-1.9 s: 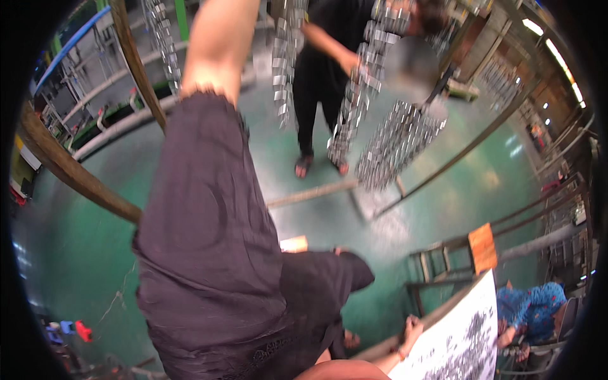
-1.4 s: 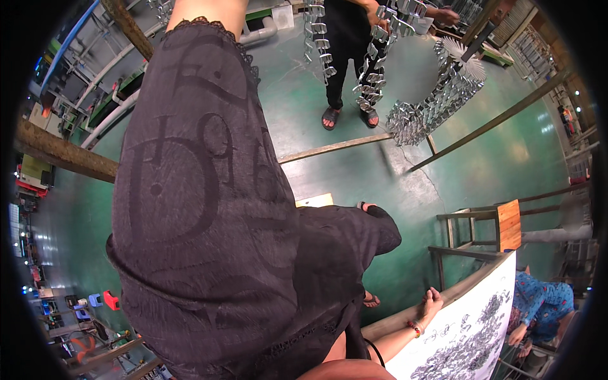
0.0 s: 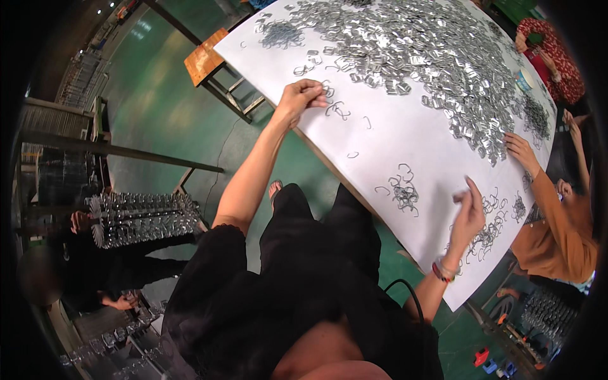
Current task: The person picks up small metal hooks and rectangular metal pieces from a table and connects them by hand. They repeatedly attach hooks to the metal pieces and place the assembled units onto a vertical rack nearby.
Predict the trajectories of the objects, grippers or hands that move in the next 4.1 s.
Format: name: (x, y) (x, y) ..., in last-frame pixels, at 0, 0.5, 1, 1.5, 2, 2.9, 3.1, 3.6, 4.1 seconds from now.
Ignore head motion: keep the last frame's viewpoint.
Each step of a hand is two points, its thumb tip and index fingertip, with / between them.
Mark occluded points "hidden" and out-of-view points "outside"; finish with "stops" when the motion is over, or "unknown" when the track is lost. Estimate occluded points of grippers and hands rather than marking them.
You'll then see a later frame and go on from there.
small curved metal hook: (325, 90) (341, 117) (349, 121) (346, 145) (357, 154) (262, 150) (237, 145) (232, 136) (237, 149)
rectangular metal piece: hidden hidden hidden (416, 83) (381, 149) (285, 152) (260, 147) hidden hidden
left hand: (319, 87)/(322, 88) (336, 127)/(339, 126) (345, 130)/(345, 130) (342, 152)/(341, 148) (354, 167)/(348, 160) (267, 162)/(261, 156) (245, 157)/(235, 153) (238, 148)/(229, 142) (242, 158)/(235, 156)
right hand: (467, 193)/(467, 178) (355, 202)/(347, 196) (408, 161)/(416, 142) (409, 93)/(410, 77) (373, 153)/(378, 140) (302, 147)/(302, 132) (276, 144)/(275, 130) (290, 128)/(284, 112) (395, 72)/(400, 70)

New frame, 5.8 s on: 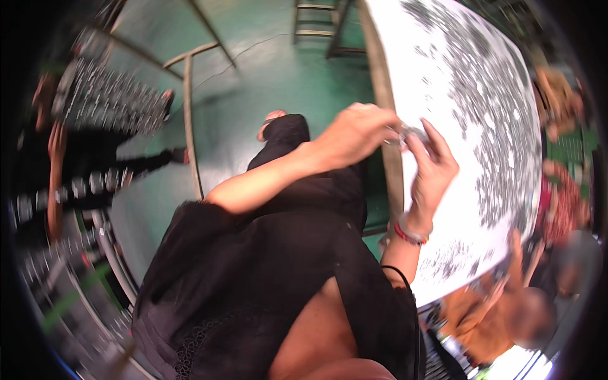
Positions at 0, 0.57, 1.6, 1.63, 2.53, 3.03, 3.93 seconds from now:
small curved metal hook: (397, 137) (382, 138) hidden hidden hidden hidden hidden
rectangular metal piece: (413, 134) (388, 142) (401, 143) stops
small curved metal hook: hidden hidden (329, 85) (307, 89) hidden hidden hidden
left hand: (393, 139)/(399, 130) (372, 107)/(375, 96) (325, 90)/(323, 87) (308, 93)/(307, 90) (191, 111)/(194, 108) (355, 163)/(356, 155) (334, 164)/(342, 159)
right hand: (412, 140)/(422, 124) (387, 148)/(391, 136) (403, 144)/(406, 136) (404, 144)/(406, 136) (403, 149)/(402, 142) (402, 147)/(401, 137) (403, 146)/(403, 136)

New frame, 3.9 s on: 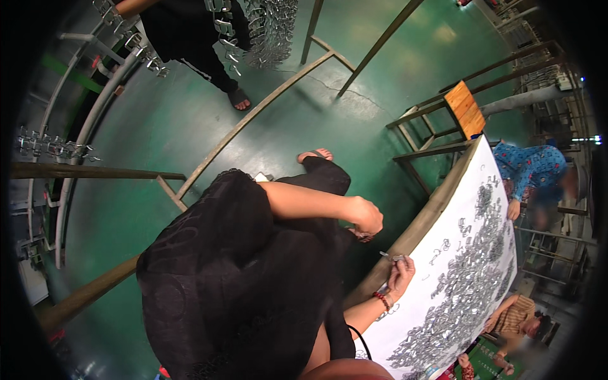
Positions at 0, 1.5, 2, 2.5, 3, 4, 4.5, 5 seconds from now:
rectangular metal piece: (399, 258) (391, 251) (390, 255) (388, 251) (389, 252) (393, 257) (413, 255) (413, 259)
small curved metal hook: hidden (397, 226) (392, 233) (387, 239) (396, 243) (411, 224) (415, 250) (413, 250)
left hand: (353, 235)/(360, 236) (391, 229)/(393, 226) (587, 185)/(587, 178) (384, 243)/(385, 239) (394, 245)/(396, 241) (408, 227)/(408, 224) (408, 257)/(410, 252) (409, 248)/(412, 244)
right hand: (398, 263)/(404, 258) (392, 255)/(396, 249) (389, 259)/(393, 254) (389, 256)/(393, 250) (391, 256)/(394, 250) (394, 261)/(398, 256) (413, 257)/(418, 253) (409, 252)/(414, 247)

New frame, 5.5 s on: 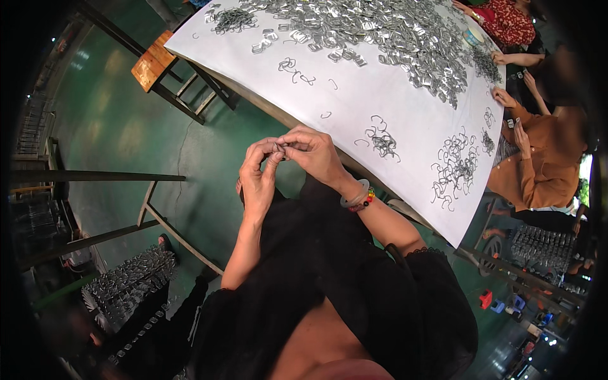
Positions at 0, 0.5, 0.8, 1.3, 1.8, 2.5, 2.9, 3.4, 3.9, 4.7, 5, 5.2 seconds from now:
rectangular metal piece: hidden (288, 144) (285, 136) (301, 163) (287, 146) (303, 135) (298, 139) (292, 145) (299, 145) (292, 139) (304, 145) (298, 146)
rectangular metal piece: (283, 146) (287, 140) (284, 131) (300, 155) (289, 143) (303, 131) (298, 137) (292, 144) (299, 144) (298, 140) (305, 143) (301, 142)
small curved metal hook: (279, 145) (274, 135) (268, 119) (295, 139) hidden hidden hidden hidden hidden hidden hidden hidden
rectangular metal piece: (387, 60) (365, 62) (367, 60) (295, 133) (292, 125) (299, 125) (301, 122) (300, 130) (295, 137) (298, 129) (305, 127) (297, 129)
small curved metal hook: hidden hidden hidden hidden hidden (279, 84) (296, 117) (281, 132) (292, 134) hidden hidden hidden
rectangular metal piece: hidden hidden hidden hidden hidden hidden hidden (414, 81) (401, 91) (308, 136) (310, 137) (307, 133)
small curved metal hook: hidden hidden hidden hidden hidden hidden hidden (313, 88) (313, 88) (313, 88) (313, 88) (295, 75)
left hand: (281, 153)/(280, 150) (278, 139)/(279, 136) (270, 126)/(274, 123) (296, 147)/(294, 144) (270, 105)/(270, 106) (276, 93)/(276, 92) (295, 129)/(293, 125) (284, 139)/(283, 138) (289, 144)/(289, 139) (290, 117)/(286, 104) (305, 89)/(304, 89) (288, 87)/(290, 84)
right hand: (283, 151)/(277, 143) (361, 69)/(364, 55) (367, 65)/(368, 54) (304, 139)/(296, 130) (297, 144)/(291, 134) (310, 127)/(307, 117) (306, 128)/(305, 119) (415, 81)/(416, 80) (403, 96)/(404, 85) (312, 140)/(308, 131) (314, 139)/(310, 132) (314, 135)/(311, 128)

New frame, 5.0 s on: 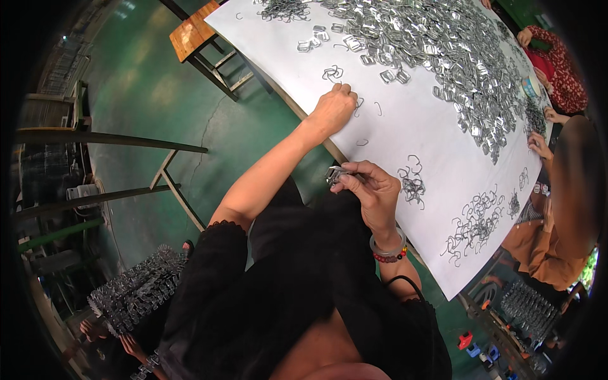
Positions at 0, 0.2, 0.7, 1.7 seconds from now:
rectangular metal piece: (332, 178) (325, 178) (315, 197) hidden
rectangular metal piece: (333, 176) (328, 174) (324, 188) hidden
rectangular metal piece: (340, 171) (338, 166) (343, 157) (344, 157)
small curved metal hook: (358, 104) (340, 85) (342, 101) (348, 154)
left hand: (348, 102)/(347, 102) (330, 94)/(333, 91) (347, 98)/(348, 92) (333, 158)/(335, 154)
right hand: (344, 175)/(342, 165) (345, 170)/(343, 161) (350, 158)/(351, 147) (349, 160)/(349, 150)

